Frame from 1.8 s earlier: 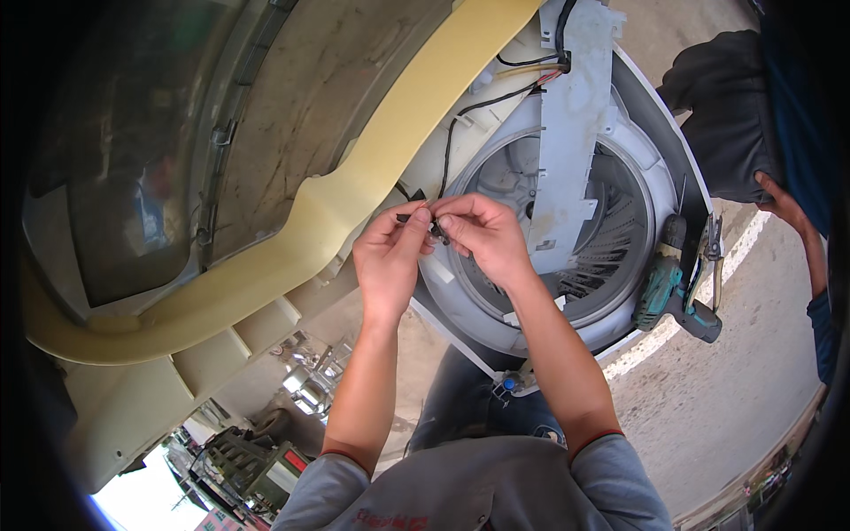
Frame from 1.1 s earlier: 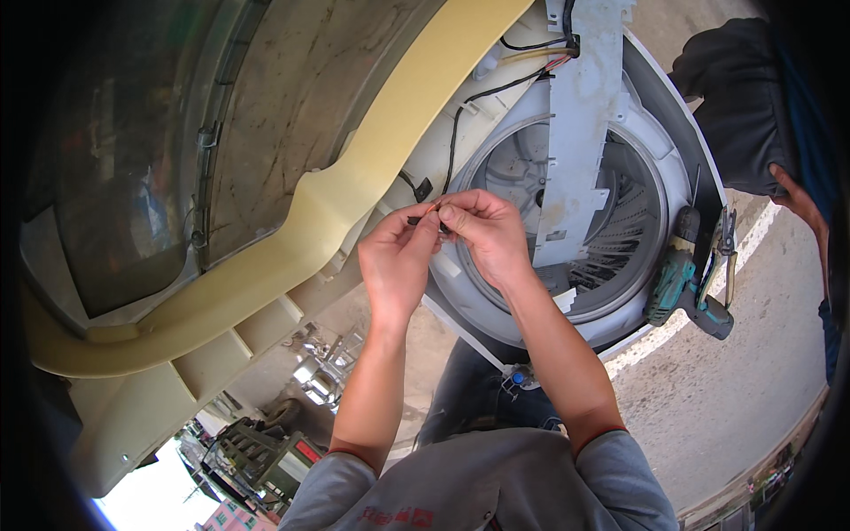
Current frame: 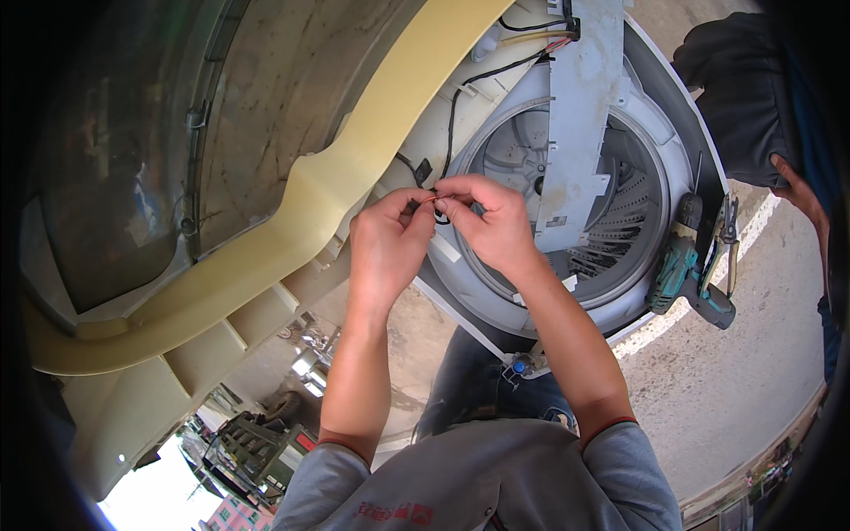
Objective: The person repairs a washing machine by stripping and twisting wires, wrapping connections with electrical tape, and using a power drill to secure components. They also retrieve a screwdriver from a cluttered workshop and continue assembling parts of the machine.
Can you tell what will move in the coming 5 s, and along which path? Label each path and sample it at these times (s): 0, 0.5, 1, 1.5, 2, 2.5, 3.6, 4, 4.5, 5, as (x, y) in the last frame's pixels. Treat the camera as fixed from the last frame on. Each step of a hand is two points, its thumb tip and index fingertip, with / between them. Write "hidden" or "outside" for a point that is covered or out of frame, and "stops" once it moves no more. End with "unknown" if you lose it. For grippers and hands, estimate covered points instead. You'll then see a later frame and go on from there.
right hand: (442, 203)/(438, 186) (451, 202)/(448, 195) (456, 197)/(451, 193) (455, 202)/(455, 198) (461, 194)/(464, 208) (475, 209)/(463, 198) (451, 212)/(462, 213) (468, 205)/(458, 195) (467, 200)/(467, 189) (450, 202)/(459, 215)

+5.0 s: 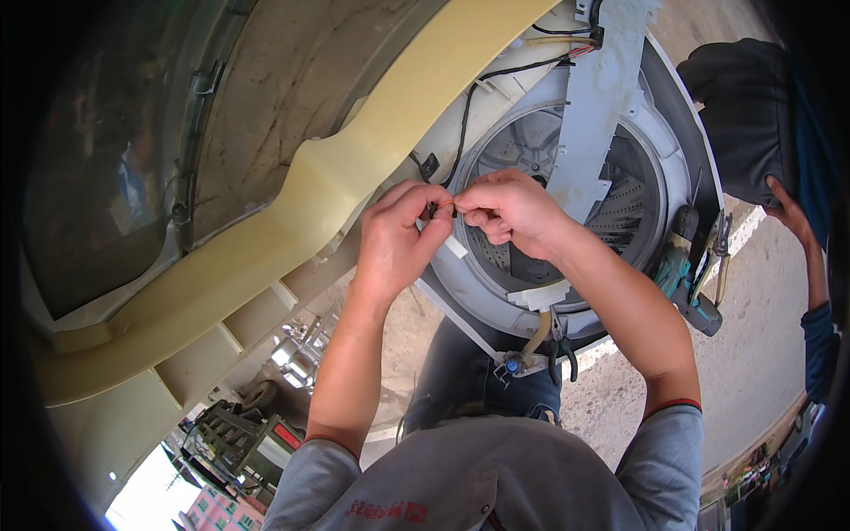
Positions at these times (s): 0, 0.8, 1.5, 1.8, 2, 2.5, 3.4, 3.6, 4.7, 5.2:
black cable with red wire ends: (450, 206) (450, 204) (449, 205) (448, 206) (449, 203) (450, 222) (464, 207) (466, 206) (467, 196) (452, 205)
left hand: (443, 210)/(445, 202) (444, 214)/(444, 202) (443, 216)/(443, 203) (441, 214)/(443, 201) (440, 211)/(441, 199) (432, 219)/(450, 210) (445, 216)/(457, 197) (447, 220)/(460, 203) (441, 212)/(457, 185) (419, 233)/(447, 197)
right hand: (459, 198)/(465, 212) (473, 206)/(476, 193) (472, 212)/(470, 204) (448, 211)/(466, 221) (461, 205)/(467, 201) (451, 251)/(460, 225) (486, 212)/(486, 209) (488, 209)/(490, 206) (488, 190)/(485, 190) (549, 242)/(553, 214)

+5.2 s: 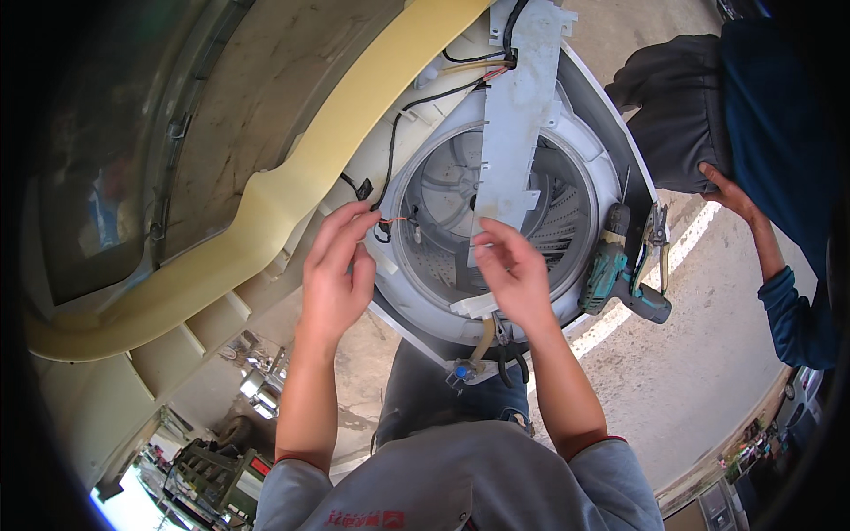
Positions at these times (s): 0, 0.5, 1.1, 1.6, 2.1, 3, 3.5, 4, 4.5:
roll of black electrical tape: hidden hidden hidden hidden (560, 194) (474, 492) (391, 523) (373, 523) (363, 517)
left hand: (355, 250)/(376, 215) (404, 318)/(401, 309) (389, 340)/(389, 336) (406, 341)/(405, 335) (429, 372)/(423, 355) (465, 523)/(429, 471) (419, 521)/(382, 515) (397, 524)/(362, 527) (389, 522)/(352, 518)
right hand: (478, 250)/(481, 225) (520, 212)/(518, 216) (494, 225)/(495, 229) (521, 205)/(516, 208) (551, 208)/(554, 200) (486, 498)/(475, 479) outside (409, 530)/outside (397, 530)/outside

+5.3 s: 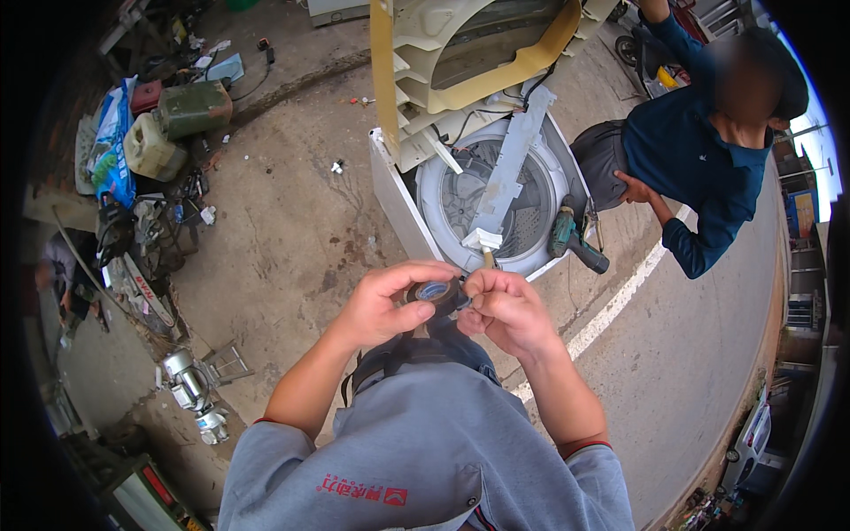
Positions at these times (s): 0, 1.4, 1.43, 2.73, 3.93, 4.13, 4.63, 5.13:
black cable with red wire ends: (453, 149) (460, 154) (459, 155) (465, 162) stops
roll of black electrical tape: (433, 293) (516, 138) (512, 137) (478, 152) (473, 158) (468, 163) (457, 175) (458, 175)
left hand: (433, 312)/(447, 274) (468, 158)/(462, 162) (467, 158)/(461, 163) (461, 164)/(466, 165) (465, 168)/(466, 176) (467, 165)/(462, 178) (469, 165)/(451, 184) (469, 167)/(449, 184)
right hand: (474, 303)/(470, 299) (517, 140)/(516, 140) (514, 138)/(512, 138) (473, 158)/(475, 148) (467, 165)/(466, 160) (458, 164)/(459, 155) (456, 161)/(458, 163) (465, 161)/(457, 163)

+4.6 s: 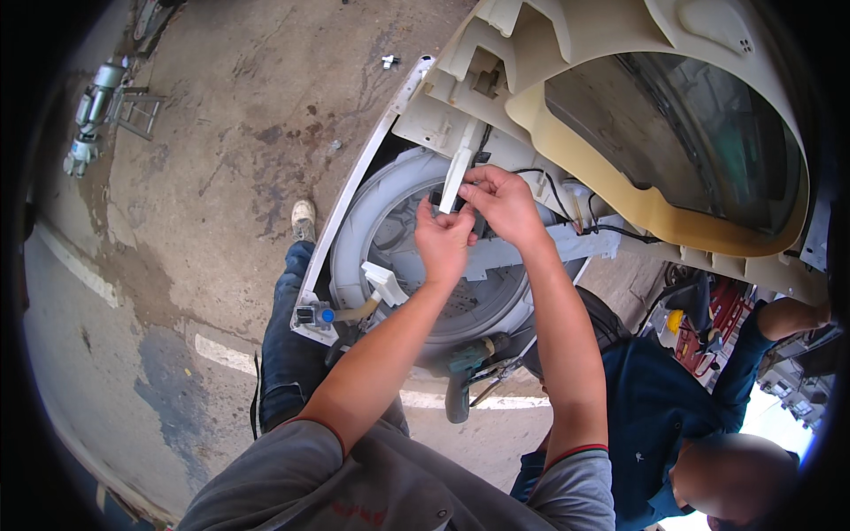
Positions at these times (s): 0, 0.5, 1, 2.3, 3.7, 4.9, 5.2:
roll of black electrical tape: (448, 200) (448, 200) (450, 199) (493, 216) (485, 228) (484, 239) (475, 230)
left hand: (470, 207)/(434, 197) (467, 208)/(432, 195) (469, 209)/(438, 192) (463, 217)/(466, 218) (463, 220)/(469, 217) (457, 220)/(462, 211) (456, 224)/(459, 222)
right hand: (463, 188)/(464, 192) (472, 201)/(462, 192) (471, 198)/(465, 184) (479, 214)/(481, 215) (482, 229)/(479, 239) (475, 236)/(480, 240) (477, 216)/(472, 221)

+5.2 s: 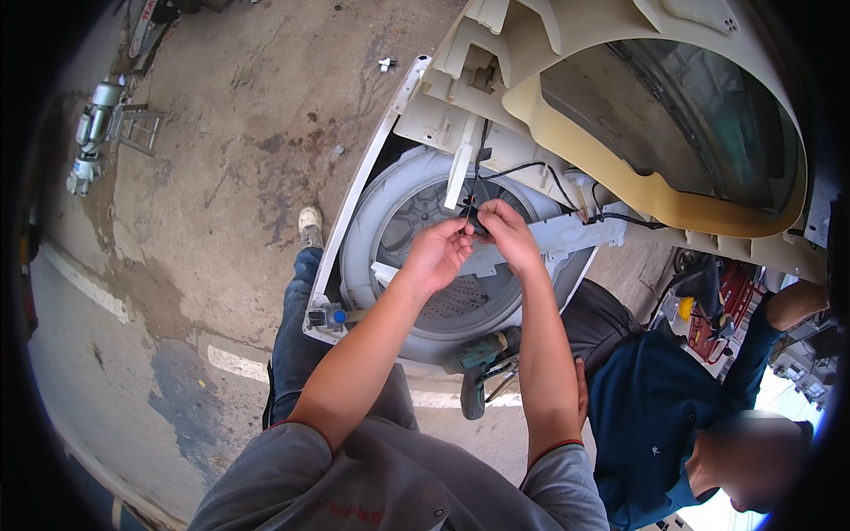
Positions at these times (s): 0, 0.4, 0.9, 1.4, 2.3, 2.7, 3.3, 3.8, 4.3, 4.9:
roll of black electrical tape: (481, 226) (453, 213) (478, 223) (476, 220) (481, 212) (485, 213) (485, 213) (483, 209) (454, 195) (484, 212)
left hand: (462, 220)/(464, 218) (463, 218)/(464, 211) (457, 220)/(457, 202) (461, 222)/(458, 213) (457, 213)/(454, 223) (457, 214)/(456, 216) (454, 209)/(452, 209) stops
right hand: (482, 211)/(477, 217) (477, 220)/(476, 202) (463, 235)/(483, 236) (474, 220)/(483, 238) (474, 211)/(475, 215) (470, 212)/(471, 211) (466, 212)/(467, 205) (469, 212)/(477, 204) (463, 198)/(462, 182) (480, 218)/(483, 193)

